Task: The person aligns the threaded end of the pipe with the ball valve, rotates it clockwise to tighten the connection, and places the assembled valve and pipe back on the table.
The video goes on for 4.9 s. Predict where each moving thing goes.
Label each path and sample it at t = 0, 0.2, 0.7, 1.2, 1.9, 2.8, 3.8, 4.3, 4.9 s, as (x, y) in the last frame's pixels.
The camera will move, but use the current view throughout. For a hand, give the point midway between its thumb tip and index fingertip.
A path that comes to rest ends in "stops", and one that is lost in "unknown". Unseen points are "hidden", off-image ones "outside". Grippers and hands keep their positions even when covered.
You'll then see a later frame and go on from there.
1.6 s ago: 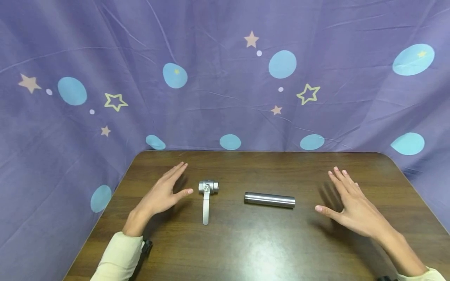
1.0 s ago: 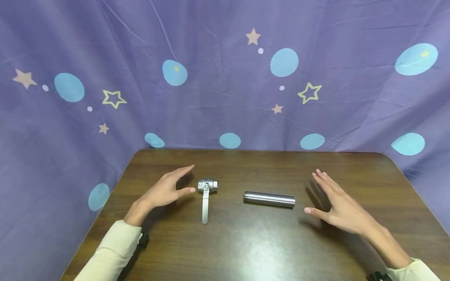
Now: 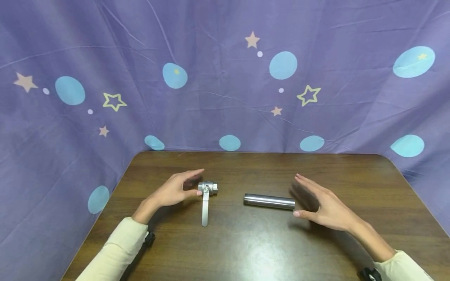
left hand: (197, 181) (198, 183) (200, 184) (201, 185) (202, 186) (203, 186) (203, 186) (203, 187) (205, 189)
right hand: (289, 195) (287, 195) (284, 197) (281, 197) (276, 201) (271, 203) stops

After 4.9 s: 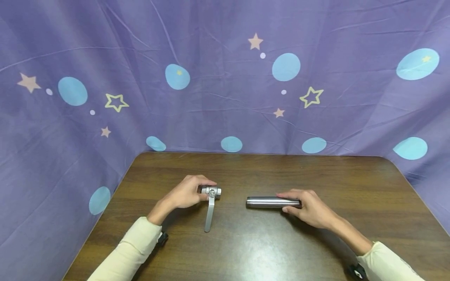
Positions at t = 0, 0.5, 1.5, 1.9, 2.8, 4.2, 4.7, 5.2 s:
steel ball valve with lever handle: (212, 194) (214, 194) (220, 190) (223, 190) (227, 184) (236, 182) stops
threaded steel pipe: (273, 202) (273, 202) (273, 202) (273, 201) (286, 190) (286, 183) stops
left hand: (207, 191) (210, 190) (216, 187) (218, 187) (223, 182) (231, 179) stops
right hand: (274, 202) (275, 203) (275, 202) (276, 201) (292, 191) (292, 183) stops

